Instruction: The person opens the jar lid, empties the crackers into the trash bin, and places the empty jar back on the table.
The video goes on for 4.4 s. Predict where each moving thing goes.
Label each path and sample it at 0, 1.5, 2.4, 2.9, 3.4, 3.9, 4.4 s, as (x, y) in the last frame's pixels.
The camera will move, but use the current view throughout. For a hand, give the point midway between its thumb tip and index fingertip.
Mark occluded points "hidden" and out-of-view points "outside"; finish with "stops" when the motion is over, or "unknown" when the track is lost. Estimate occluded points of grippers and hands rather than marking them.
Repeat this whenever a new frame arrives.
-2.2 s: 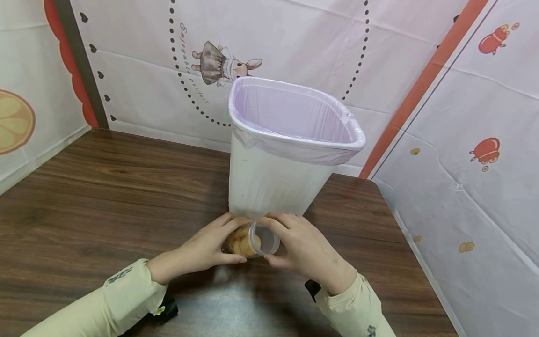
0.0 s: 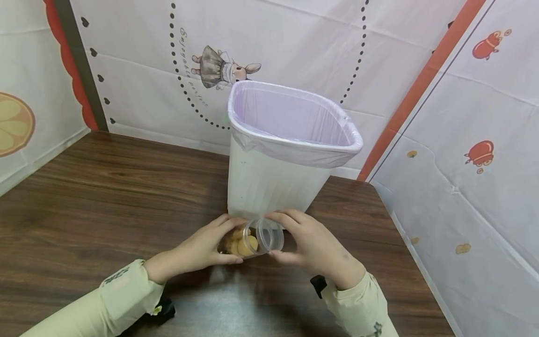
round clear jar lid: (270, 235) (295, 227) (302, 233) (305, 236) (308, 235) (313, 232) (316, 233)
right hand: (265, 236) (287, 226) (295, 231) (299, 236) (303, 236) (307, 231) (310, 229)

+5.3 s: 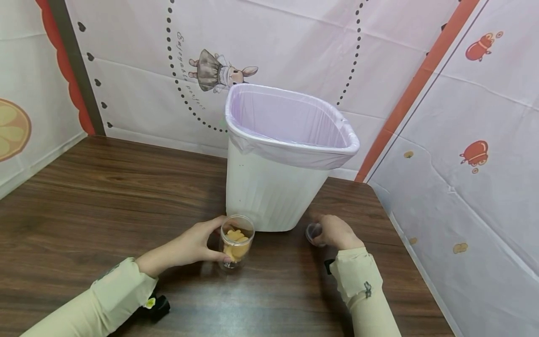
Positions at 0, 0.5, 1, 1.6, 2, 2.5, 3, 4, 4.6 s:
right hand: (310, 231) (311, 233) (311, 233) (311, 232) (317, 219) (322, 207) (326, 199) (333, 191) (339, 183)

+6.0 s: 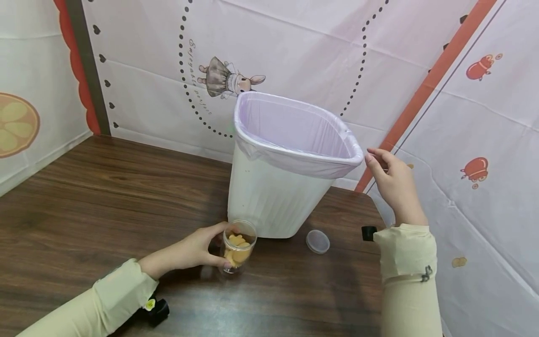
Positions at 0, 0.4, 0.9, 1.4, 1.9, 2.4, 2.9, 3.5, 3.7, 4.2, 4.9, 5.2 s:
right hand: (366, 151) (361, 140) (351, 129) (342, 129) stops

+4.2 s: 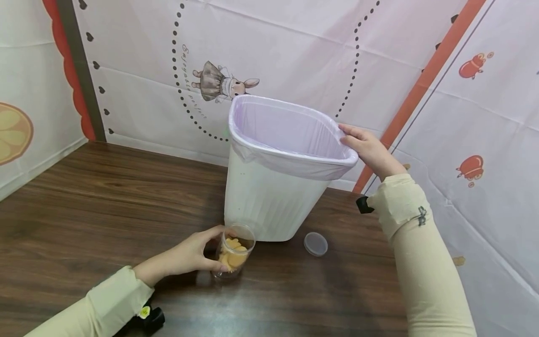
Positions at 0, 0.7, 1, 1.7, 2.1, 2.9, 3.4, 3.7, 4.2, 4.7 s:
clear plastic cracker jar: (234, 252) (232, 249) (231, 248) (228, 246) (227, 241) (224, 235) (222, 232) (222, 231) (219, 225) (212, 217)
left hand: (229, 251) (227, 251) (227, 250) (225, 246) (224, 243) (221, 236) (219, 233) (218, 230) (216, 224) (208, 218)

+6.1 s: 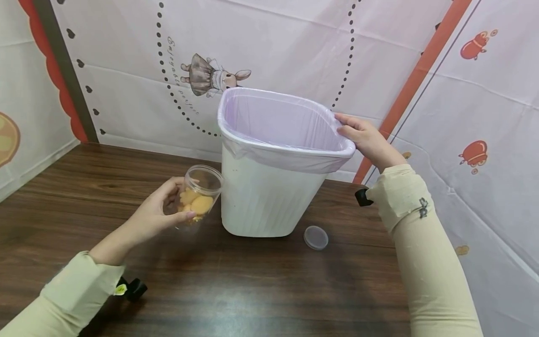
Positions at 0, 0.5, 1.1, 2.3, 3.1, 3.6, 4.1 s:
clear plastic cracker jar: (196, 198) (192, 190) (182, 172) (176, 154) (174, 138) (181, 128) (185, 120)
left hand: (191, 199) (186, 189) (175, 172) (168, 155) (170, 135) (178, 123) (183, 116)

